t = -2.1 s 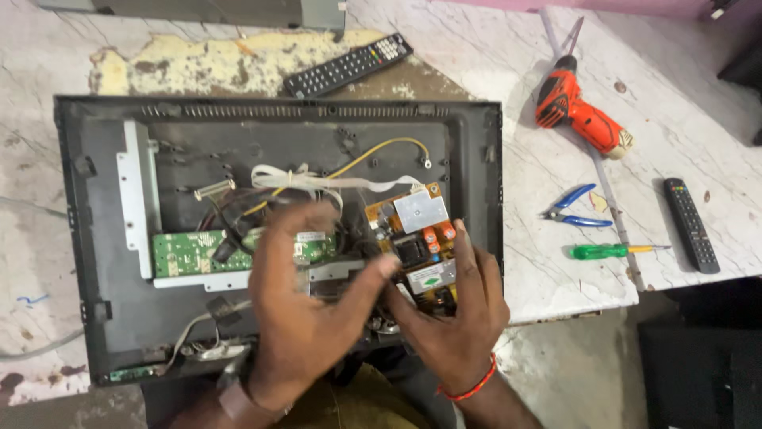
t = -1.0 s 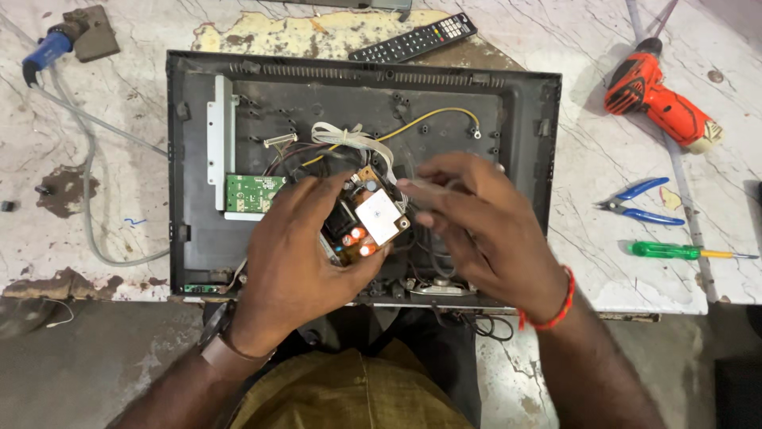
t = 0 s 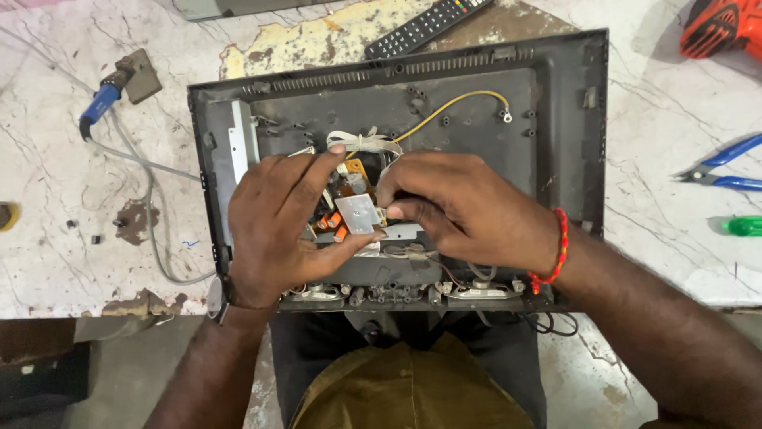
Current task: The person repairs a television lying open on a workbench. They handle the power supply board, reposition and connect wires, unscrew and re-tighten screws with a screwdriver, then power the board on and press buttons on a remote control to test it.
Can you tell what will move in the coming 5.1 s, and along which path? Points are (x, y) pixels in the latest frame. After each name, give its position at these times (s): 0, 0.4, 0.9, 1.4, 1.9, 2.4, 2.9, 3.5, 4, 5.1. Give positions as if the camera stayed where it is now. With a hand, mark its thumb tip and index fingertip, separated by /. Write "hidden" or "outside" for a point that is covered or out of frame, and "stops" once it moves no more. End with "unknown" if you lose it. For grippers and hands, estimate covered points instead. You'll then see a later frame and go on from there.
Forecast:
orange power supply board: (338, 205) (346, 208) (361, 210) (364, 203) (365, 203) (364, 200) (366, 199) (350, 196) (361, 202) (442, 242)
left hand: (375, 236)/(338, 152) (378, 222)/(344, 159) (376, 225)/(368, 168) (386, 212)/(368, 153) (386, 220)/(370, 151) (378, 211)/(368, 147) (383, 215)/(367, 152) (396, 228)/(360, 139) (389, 229)/(379, 162) (473, 213)/(432, 186)
right hand: (395, 211)/(392, 202) (400, 214)/(395, 197) (402, 214)/(415, 221) (404, 210)/(414, 217) (399, 210)/(411, 216) (399, 206)/(413, 211) (400, 206)/(420, 216) (404, 196)/(387, 164) (401, 192)/(380, 162) (427, 319)/(481, 229)

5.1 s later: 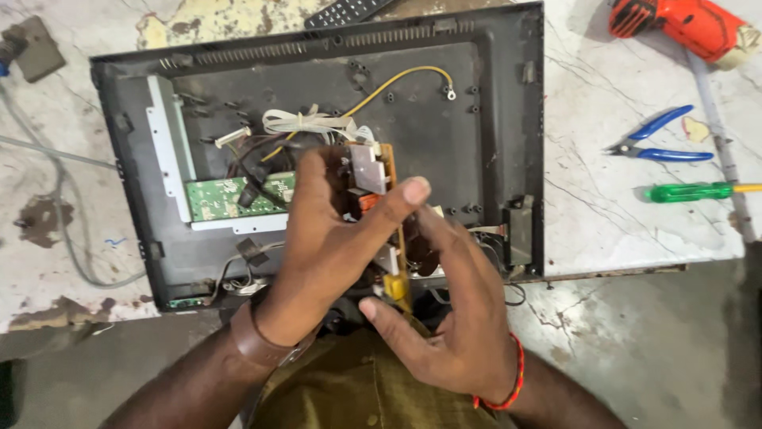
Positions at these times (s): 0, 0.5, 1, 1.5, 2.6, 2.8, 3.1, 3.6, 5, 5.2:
orange power supply board: (381, 220) (427, 221) (445, 184) (423, 158) (412, 174) (412, 174) (427, 175) (439, 164) (427, 171) (431, 168)
power cord with white plug connector: (437, 212) (437, 212) (437, 212) hidden (435, 229) (431, 228) (434, 228) (444, 237) stops
left hand: (411, 187)/(370, 162) (364, 192)/(393, 174) (326, 220)/(348, 174) (423, 281)/(396, 227) (393, 283)/(402, 256) (389, 269)/(398, 250) (404, 218)/(442, 189) (432, 213)/(443, 208) (428, 202)/(430, 198) (430, 205)/(429, 201)
right hand: (370, 302)/(420, 203) (404, 280)/(470, 188) (441, 235)/(480, 159) (417, 201)/(435, 151) (411, 242)/(432, 221) (412, 248)/(421, 230) (415, 251)/(434, 227) (431, 261)/(451, 240) (429, 251)/(436, 240) (430, 249)/(435, 250)

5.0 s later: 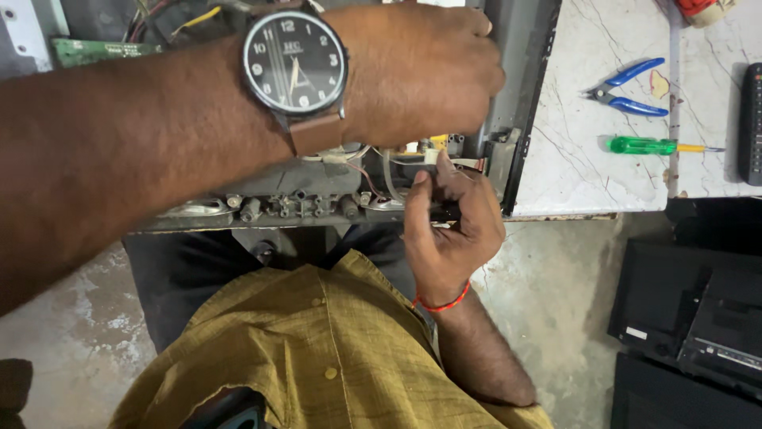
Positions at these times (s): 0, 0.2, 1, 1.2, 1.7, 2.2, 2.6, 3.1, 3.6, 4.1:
orange power supply board: (429, 72) (433, 70) (440, 64) (443, 69) (440, 85) (425, 86) (421, 90) (416, 94) stops
power cord with white plug connector: (430, 156) (433, 156) (446, 149) (447, 152) (446, 155) (424, 153) (420, 145) (412, 142) stops
left hand: (430, 112)/(433, 106) (428, 117)/(429, 112) (422, 103)/(425, 93) (430, 103)/(440, 95) (429, 121)/(463, 119) (447, 99)/(458, 88) (450, 95)/(457, 91) (448, 90)/(452, 88) (443, 86)/(443, 85) (443, 86)/(442, 83)
right hand: (424, 175)/(435, 161) (425, 172)/(434, 173) (433, 170)/(450, 151) (433, 171)/(453, 154) (431, 176)/(452, 161) (415, 171)/(430, 164) (414, 166)/(427, 157) (408, 162)/(419, 155) (406, 157)/(416, 160) (408, 156)/(416, 163)

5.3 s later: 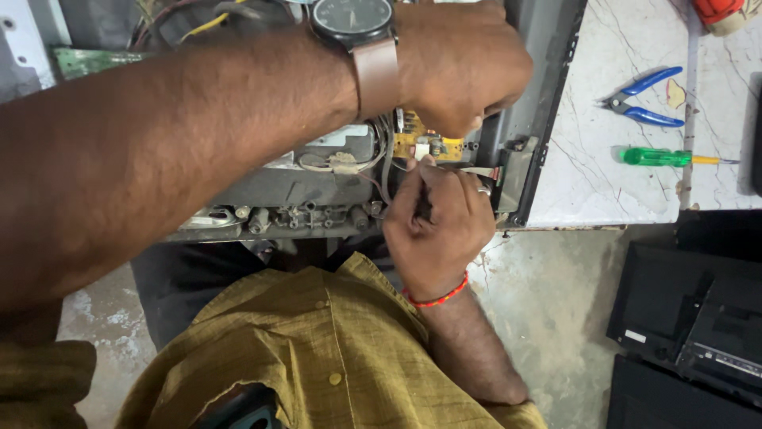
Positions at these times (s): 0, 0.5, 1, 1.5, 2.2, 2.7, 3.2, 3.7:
orange power supply board: (429, 105) (438, 102) (470, 62) (459, 43) (472, 72) (490, 49) (512, 25) (514, 25)
power cord with white plug connector: (421, 154) (433, 155) hidden hidden (456, 171) hidden hidden hidden
yellow ground wire with ring terminal: (208, 24) (208, 24) (208, 24) (208, 24) (208, 24) outside outside outside
left hand: (451, 109)/(458, 108) (508, 105)/(507, 85) (279, 221)/(246, 151) (152, 241)/(91, 168) (394, 231)/(367, 149) (520, 120)/outside (519, 117)/outside (519, 117)/outside
right hand: (417, 167)/(422, 168) (428, 168)/(437, 161) (429, 111)/(508, 41) (408, 76)/(489, 16) outside outside outside outside

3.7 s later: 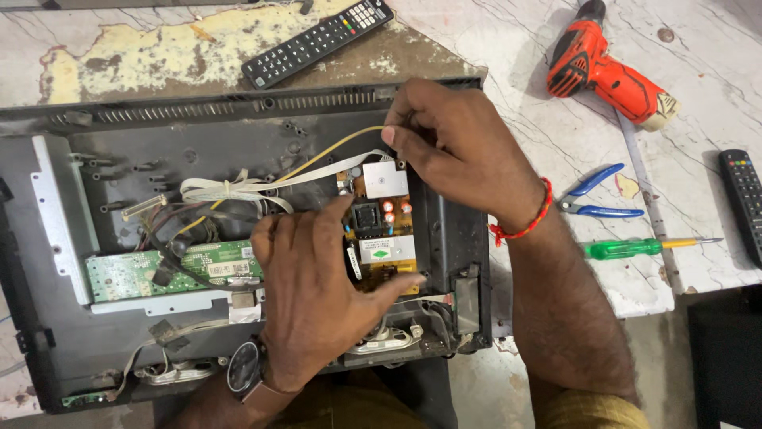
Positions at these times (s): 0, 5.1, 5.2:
orange power supply board: (379, 226) (353, 234) (352, 234)
yellow ground wire with ring terminal: (331, 149) (285, 188) (282, 190)
left hand: (413, 280)/(347, 196) (368, 322)/(356, 253) (360, 316)/(355, 253)
right hand: (387, 136)/(400, 128) (404, 156)/(397, 163) (403, 156)/(395, 164)

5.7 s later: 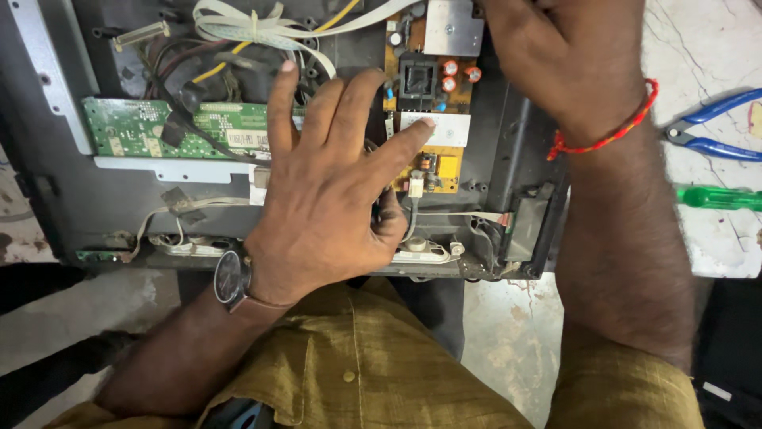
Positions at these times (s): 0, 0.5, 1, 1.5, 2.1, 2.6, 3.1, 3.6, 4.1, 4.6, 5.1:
orange power supply board: (429, 100) (435, 96) (439, 87) (430, 79) (427, 83) (429, 88) (427, 91) (419, 98) (418, 108) (354, 164) (261, 236)
yellow ground wire with ring terminal: (339, 14) (345, 9) outside outside stops
left hand: (390, 203)/(422, 125) (399, 207)/(428, 125) (444, 218)/(426, 117) (437, 213)/(419, 110) (437, 215)/(418, 113) (436, 221)/(422, 119) (436, 223)/(422, 120) (426, 228)/(414, 129) (422, 238)/(411, 133) (365, 298)/(342, 208) (310, 351)/(283, 284)
right hand: outside/(501, 10) outside/(508, 2) outside outside outside outside outside outside outside outside (404, 152)/(398, 131)

